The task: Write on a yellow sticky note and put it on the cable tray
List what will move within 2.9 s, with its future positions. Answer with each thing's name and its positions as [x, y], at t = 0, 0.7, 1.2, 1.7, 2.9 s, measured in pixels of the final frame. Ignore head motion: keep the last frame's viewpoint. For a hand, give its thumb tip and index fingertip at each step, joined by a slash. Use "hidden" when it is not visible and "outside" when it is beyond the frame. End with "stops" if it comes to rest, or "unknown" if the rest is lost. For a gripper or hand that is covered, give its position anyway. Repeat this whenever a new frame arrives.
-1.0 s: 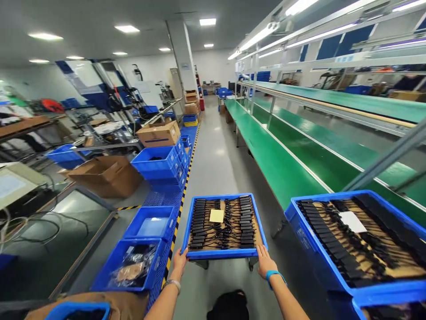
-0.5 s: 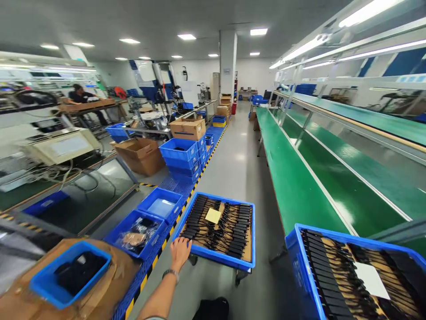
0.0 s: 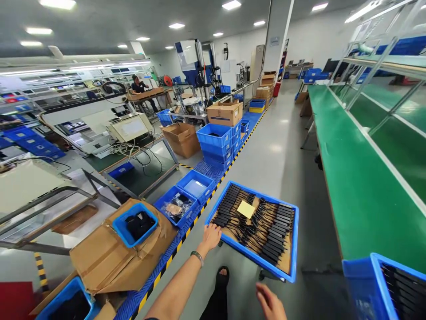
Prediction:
left hand: [220, 231]/[221, 230] [218, 232]/[214, 208] stops
right hand: [254, 279]/[250, 276] [232, 233]/[230, 225] [232, 236]/[229, 232] [234, 231]/[231, 225] [238, 216]/[236, 212]

